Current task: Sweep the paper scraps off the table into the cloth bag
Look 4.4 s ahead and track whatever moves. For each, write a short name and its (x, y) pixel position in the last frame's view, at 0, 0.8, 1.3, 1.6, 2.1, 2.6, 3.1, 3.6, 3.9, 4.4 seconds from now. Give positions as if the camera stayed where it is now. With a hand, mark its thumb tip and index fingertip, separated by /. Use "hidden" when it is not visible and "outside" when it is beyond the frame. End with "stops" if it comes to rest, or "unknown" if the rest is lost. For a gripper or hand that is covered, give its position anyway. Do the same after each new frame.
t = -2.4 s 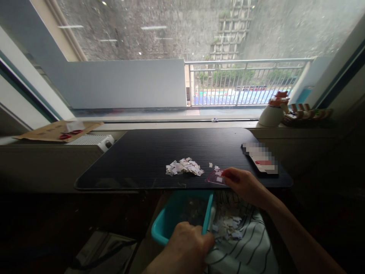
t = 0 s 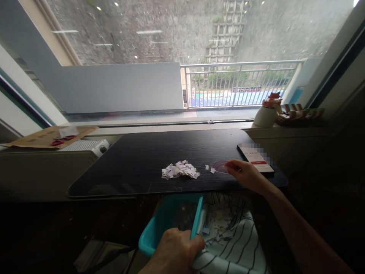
teal plastic bin: (173, 218) (176, 218) (183, 216) (182, 217) (174, 218) (173, 218) (174, 217) (173, 217) (172, 217) (170, 218)
striped cloth bag: (228, 236) (233, 237) (238, 234) (238, 235) (231, 235) (229, 235) (230, 235) (228, 236) (228, 237) (227, 240)
pink transparent protractor: (222, 167) (218, 175) (213, 181) (207, 185) (215, 163) (225, 177) (225, 177) (229, 186) (228, 190) (227, 184)
few small paper scraps: (211, 169) (213, 178) (214, 179) (210, 182) (214, 179) (215, 180) (217, 185) (218, 188) (218, 188) hidden
left hand: (194, 268)/(197, 255) (194, 265)/(199, 257) (203, 260)/(207, 256) (201, 258)/(205, 254) (194, 264)/(200, 254) (190, 265)/(198, 258) (190, 258)/(200, 250) (190, 257)/(200, 248) (191, 255)/(201, 248) (189, 262)/(197, 251)
right hand: (229, 168)/(227, 169) (224, 174)/(223, 176) (219, 182)/(217, 183) (212, 184)/(210, 186) (220, 166)/(217, 166) (231, 177)/(231, 180) (229, 177)/(227, 178) (237, 189)/(233, 187) (236, 191)/(233, 190) (237, 186)/(234, 187)

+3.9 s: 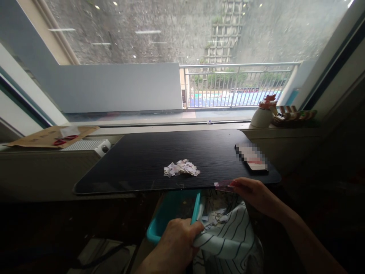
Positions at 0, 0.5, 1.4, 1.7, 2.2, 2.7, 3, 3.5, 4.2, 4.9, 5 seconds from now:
teal plastic bin: (174, 212) (172, 213) (166, 214) (174, 225) (168, 244) (165, 241) (170, 232) (165, 233) (166, 223) (167, 219) (166, 219)
striped cloth bag: (226, 228) (225, 231) (210, 237) (221, 245) (225, 255) (224, 269) (226, 263) (220, 258) (218, 255) (217, 244) (216, 244)
pink transparent protractor: (226, 186) (225, 180) (184, 190) (209, 182) (216, 213) (214, 233) (224, 243) (210, 206) (210, 226) (215, 211) (209, 212)
left hand: (192, 245)/(201, 238) (190, 250)/(198, 242) (178, 249)/(180, 248) outside/(186, 268) outside/(203, 263) outside outside outside outside (180, 263)/(182, 265) (179, 263)/(182, 264)
right hand: (233, 186)/(230, 186) (234, 182)/(231, 183) (193, 189)/(191, 191) (216, 187)/(217, 184) (225, 215)/(221, 214) (225, 233)/(221, 242) (236, 240)/(236, 254) (218, 207)/(213, 211) (223, 224)/(221, 233) (224, 206)/(222, 216) (220, 210)/(217, 219)

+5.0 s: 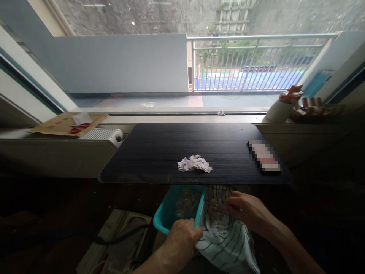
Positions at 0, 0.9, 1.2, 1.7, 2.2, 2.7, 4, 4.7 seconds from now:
teal plastic bin: (181, 207) (177, 207) (173, 207) (183, 209) (184, 207) (186, 208) (199, 206) (200, 205)
striped cloth bag: (225, 231) (225, 228) (222, 226) (227, 221) (229, 221) (232, 222) (247, 226) (247, 227)
pink transparent protractor: (220, 205) (222, 193) (223, 189) (213, 166) (219, 168) (220, 169) (218, 170) (219, 175)
left hand: (194, 242)/(196, 243) (191, 242)/(195, 243) (185, 242)/(192, 243) (202, 246)/(201, 244) (203, 244)/(203, 243) (205, 245)/(205, 244) (219, 246)/(216, 244) (218, 244)/(216, 242)
right hand: (231, 205)/(228, 212) (232, 194)/(229, 198) (229, 189)/(227, 192) (218, 169)/(215, 169) (226, 172)/(223, 171) (227, 173)/(224, 172) (227, 173)/(223, 173) (228, 178)/(224, 178)

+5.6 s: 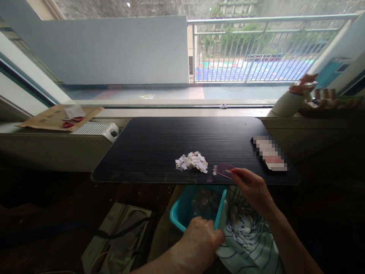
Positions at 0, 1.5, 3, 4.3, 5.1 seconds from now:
pink transparent protractor: (226, 170) (215, 178) (230, 172) (236, 173) (226, 167)
left hand: (219, 249)/(216, 246) (215, 246)/(214, 243) (214, 244)/(214, 242) (208, 242)/(213, 238) (213, 244)/(213, 241)
right hand: (233, 175)/(230, 173) (225, 180)/(222, 181) (236, 176)/(234, 174) (244, 178)/(242, 175) (232, 169)/(229, 167)

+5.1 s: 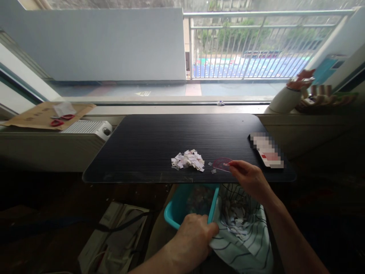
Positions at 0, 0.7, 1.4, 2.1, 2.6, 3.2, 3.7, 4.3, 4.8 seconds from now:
teal plastic bin: (192, 204) (198, 204) (197, 204) (182, 206) (169, 207) (165, 205) (167, 206) (178, 204) (187, 205)
striped cloth bag: (241, 226) (249, 228) (248, 228) (230, 224) (217, 220) (217, 221) (217, 219) (226, 218) (237, 222)
pink transparent protractor: (222, 165) (221, 179) (222, 176) (214, 170) (220, 171) (231, 182) (207, 164) (211, 168) (225, 168)
left hand: (210, 243)/(210, 239) (214, 244)/(217, 240) (214, 244)/(216, 240) (195, 242)/(201, 239) (180, 241)/(190, 236) (179, 232)/(190, 226) (184, 237)/(190, 233) (191, 238)/(200, 234) (203, 241)/(207, 239)
right hand: (229, 167)/(226, 165) (231, 182)/(227, 181) (231, 180)/(228, 179) (221, 171)/(218, 170) (228, 173)/(226, 173) (240, 185)/(235, 183) (215, 165)/(211, 165) (220, 170)/(216, 170) (231, 172)/(228, 170)

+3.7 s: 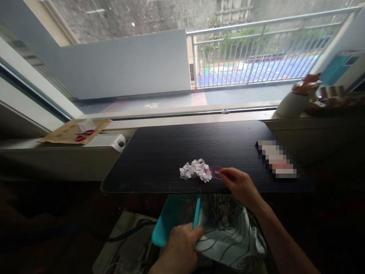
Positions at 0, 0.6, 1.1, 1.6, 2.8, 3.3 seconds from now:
teal plastic bin: (178, 215) (188, 214) (197, 215) (200, 215) stops
striped cloth bag: (229, 231) (238, 231) (250, 236) (254, 239) stops
pink transparent protractor: (216, 173) (220, 177) (234, 178) (234, 179) (223, 178) (230, 178)
left hand: (196, 249)/(202, 245) (202, 250)/(211, 247) (215, 255)/(219, 252) (221, 257)/(223, 254) (220, 255)/(222, 252) (221, 255)/(222, 251)
right hand: (223, 174)/(219, 174) (229, 180)/(225, 179) (240, 181)/(238, 180) (241, 183)/(238, 181) (232, 181)/(229, 180) (238, 181)/(236, 180)

